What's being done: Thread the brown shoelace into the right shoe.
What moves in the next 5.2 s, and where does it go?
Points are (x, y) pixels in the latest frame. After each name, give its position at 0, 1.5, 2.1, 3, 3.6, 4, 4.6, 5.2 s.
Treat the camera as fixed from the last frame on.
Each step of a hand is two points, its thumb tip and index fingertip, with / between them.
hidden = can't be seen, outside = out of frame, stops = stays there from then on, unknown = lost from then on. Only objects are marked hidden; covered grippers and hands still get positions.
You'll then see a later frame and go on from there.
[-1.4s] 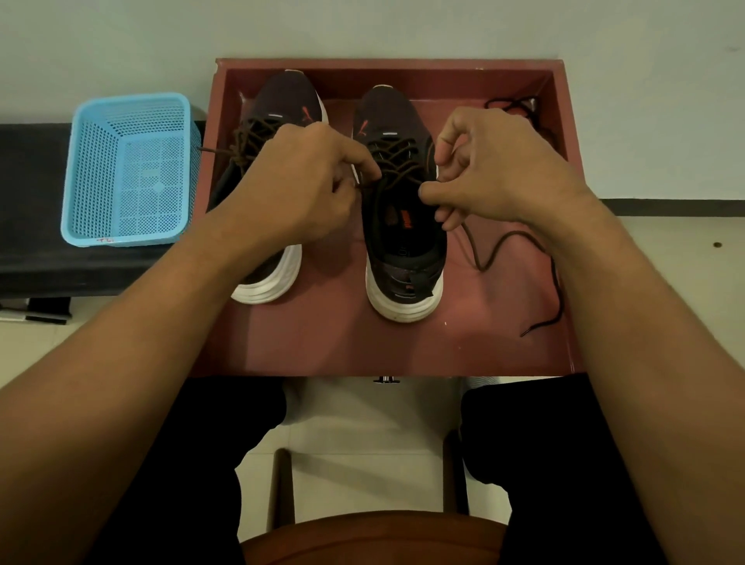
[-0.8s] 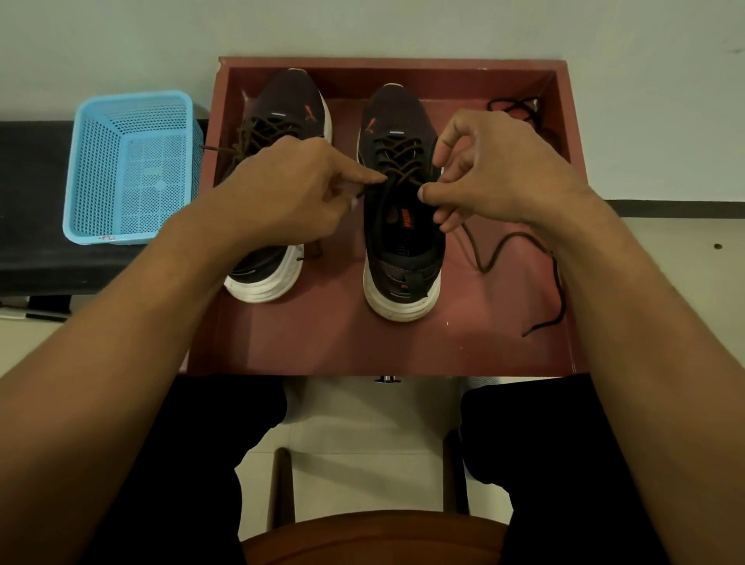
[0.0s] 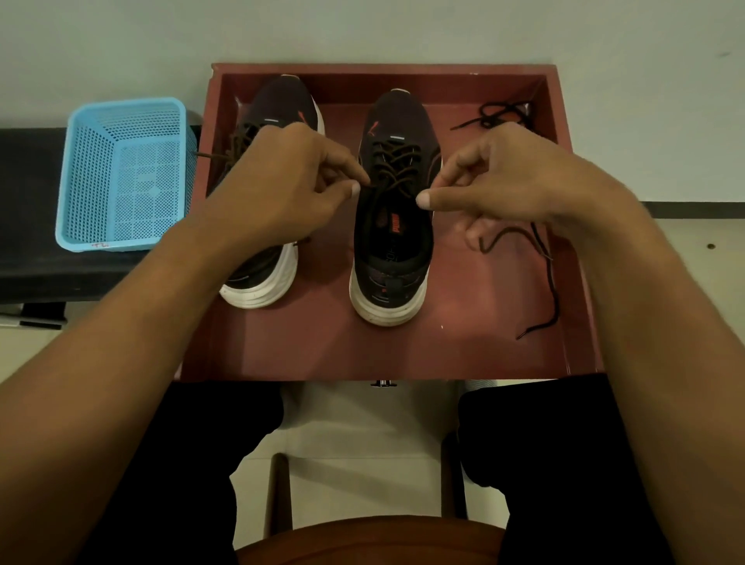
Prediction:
brown shoelace: (396, 177) (385, 144) (398, 137) (399, 133) (397, 133) (398, 176) (393, 176) (399, 174)
left hand: (354, 178)/(365, 176) (375, 128)/(348, 105) (405, 171)/(372, 153) (394, 149)/(376, 136) (351, 101)/(369, 97) (327, 146)/(349, 163) (368, 172)/(351, 175) (374, 138)/(361, 177)
right hand: (429, 200)/(440, 201) (398, 125)/(393, 141) (416, 98)/(399, 112) (417, 88)/(397, 116) (434, 77)/(412, 84) (455, 152)/(431, 145) (413, 185)/(426, 204) (425, 153)/(434, 188)

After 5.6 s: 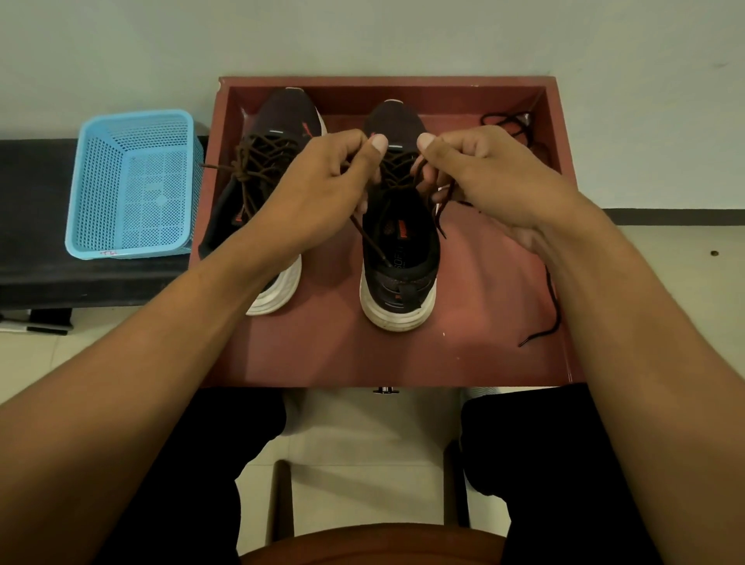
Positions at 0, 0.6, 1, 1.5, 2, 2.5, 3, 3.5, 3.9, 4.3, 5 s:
brown shoelace: (399, 175) (402, 169) (403, 159) (401, 159) (407, 161) (406, 166) (402, 164) (401, 163) (392, 165) stops
left hand: (382, 138)/(377, 185) (387, 130)/(390, 168) (376, 153)/(406, 155) (384, 163)/(385, 157) (388, 163)/(383, 164) (388, 168)/(386, 170) (381, 169)/(378, 160) (391, 180)/(388, 170) (386, 187)/(379, 174) (384, 175)/(376, 158) (377, 179)/(382, 152)
right hand: (419, 139)/(420, 188) (414, 136)/(410, 166) (423, 160)/(398, 169) (409, 172)/(404, 167) (416, 157)/(393, 167) (408, 182)/(398, 166) (404, 164)/(402, 146) (399, 173)/(405, 151) (393, 174)/(402, 157) (388, 169)/(394, 154) (394, 170)/(394, 156)

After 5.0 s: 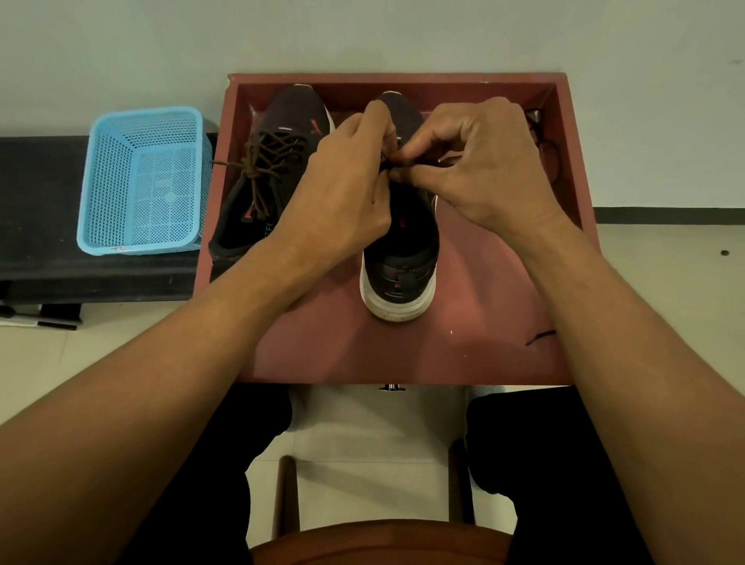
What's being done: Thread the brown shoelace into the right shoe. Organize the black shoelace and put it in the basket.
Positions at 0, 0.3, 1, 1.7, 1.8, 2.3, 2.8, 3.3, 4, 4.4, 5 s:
dark sneaker with white sole: (404, 209) (404, 209) (404, 209) (404, 209) (404, 209) (404, 209) (404, 209) (395, 205) (353, 198) stops
brown shoelace: (393, 165) (398, 160) (396, 166) (391, 169) (392, 170) (395, 180) (393, 181) (390, 175) (359, 166) (361, 159) (361, 159)
left hand: (383, 177)/(389, 150) (391, 168)/(393, 146) (386, 169)/(396, 156) (377, 158)/(376, 166) (376, 157)/(371, 165) (367, 161)/(360, 166) (366, 162)/(361, 166) (401, 204)/(372, 165) (335, 193)/(333, 150) (358, 181)/(359, 125) (390, 142)/(369, 64)
right hand: (401, 168)/(401, 154) (405, 163)/(409, 149) (400, 167)/(403, 158) (403, 167)/(407, 157) (410, 170)/(413, 162) (435, 184)/(446, 184) (432, 196)/(440, 195) (419, 221)/(415, 183) (368, 218)/(373, 177) (369, 208)/(378, 177) (464, 123)/(472, 76)

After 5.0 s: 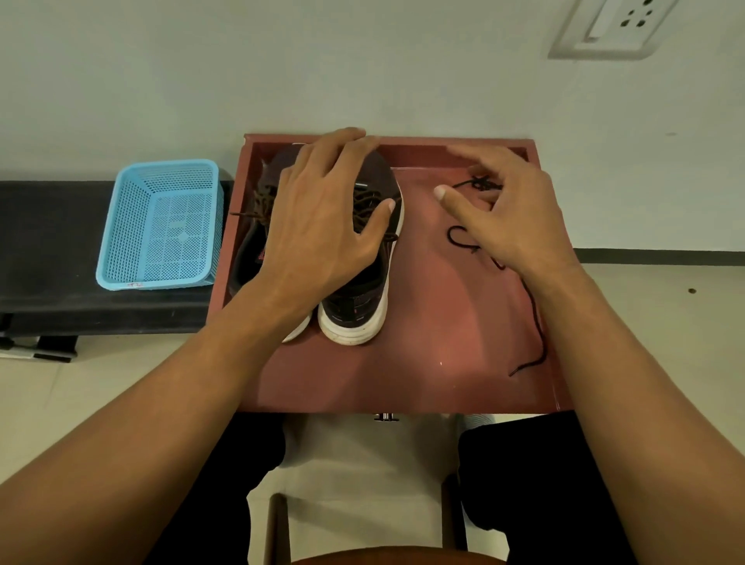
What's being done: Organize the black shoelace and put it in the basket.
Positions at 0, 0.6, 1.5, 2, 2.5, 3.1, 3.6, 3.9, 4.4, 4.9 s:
black shoelace: (506, 266) (508, 258) (513, 247) (470, 222) (368, 201) (406, 183) (408, 173) (366, 168) (386, 188) (388, 168)
left hand: (389, 202)/(372, 141) (484, 259)/(487, 230) (482, 240)/(473, 243) (428, 169)/(449, 199) (330, 109)/(347, 92) (371, 161)/(398, 153) (389, 136)/(436, 174) (338, 104)/(398, 119) (380, 133)/(424, 196) (341, 103)/(426, 143)
right hand: (450, 187)/(456, 149) (500, 242)/(495, 229) (488, 191)/(480, 188) (441, 164)/(440, 159) (366, 227)/(377, 235) (392, 179)/(400, 199) (429, 144)/(429, 181) (379, 217)/(393, 249) (417, 153)/(425, 182) (418, 195)/(417, 221)

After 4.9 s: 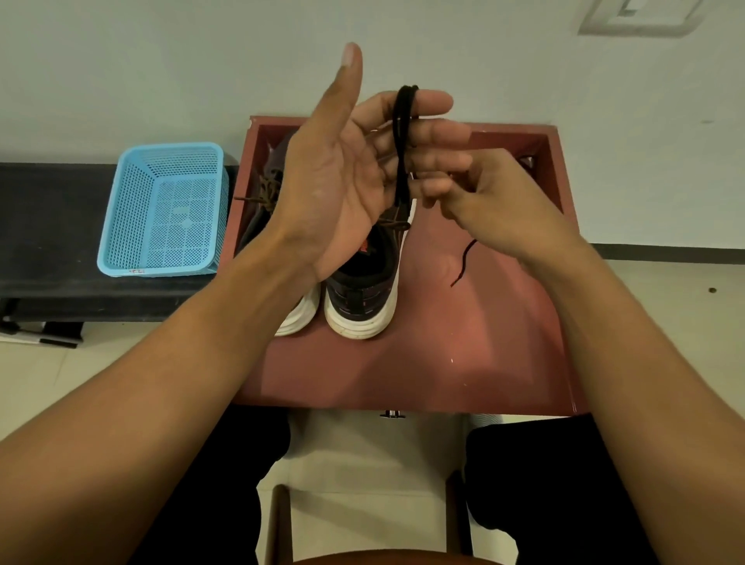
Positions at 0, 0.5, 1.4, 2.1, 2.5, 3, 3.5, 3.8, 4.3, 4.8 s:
black shoelace: (403, 146) (378, 150) (391, 143) (332, 145) (136, 156) (149, 224) (155, 250) stops
left hand: (351, 72)/(445, 120) (360, 85)/(424, 139) (378, 103)/(402, 147) (326, 95)/(338, 138) (115, 177)/(108, 168) (127, 222)/(115, 210) (123, 199)/(117, 188) (167, 150)/(163, 138) (397, 157)/(385, 127) (421, 168)/(424, 150)
right hand: (432, 180)/(430, 208) (402, 163)/(433, 220) (414, 142)/(394, 155) (346, 147)/(336, 146) (139, 140)/(144, 150) (170, 217)/(161, 206) (162, 218)/(154, 198) (193, 160)/(209, 157) (428, 155)/(442, 143) (535, 170)/(525, 163)

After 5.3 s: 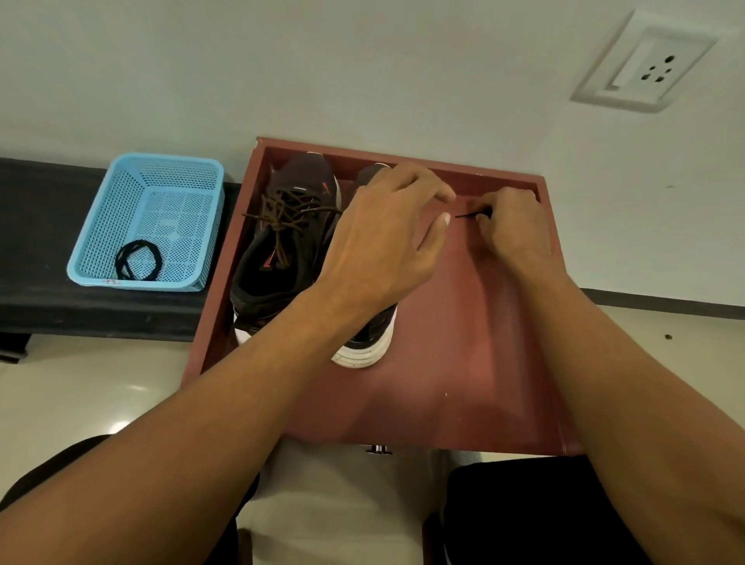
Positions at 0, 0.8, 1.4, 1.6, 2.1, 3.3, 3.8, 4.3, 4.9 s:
black shoelace: (480, 213) (464, 281) (448, 290) (461, 294) (491, 302) (478, 308) (469, 233) (428, 213) (452, 199)
left hand: (441, 217)/(446, 199) (482, 242)/(481, 227) (459, 227)/(452, 235) (469, 231)/(463, 236) (485, 234)/(490, 242) (443, 202)/(451, 230) (485, 189)/(515, 218) (436, 178)/(459, 196) (465, 177)/(510, 192)
right hand: (489, 222)/(472, 219) (470, 246)/(475, 244) (483, 234)/(481, 243) (477, 229)/(473, 240) (480, 220)/(490, 236) (467, 214)/(474, 251) (487, 198)/(477, 240) (465, 215)/(459, 253) (460, 242)/(465, 272)

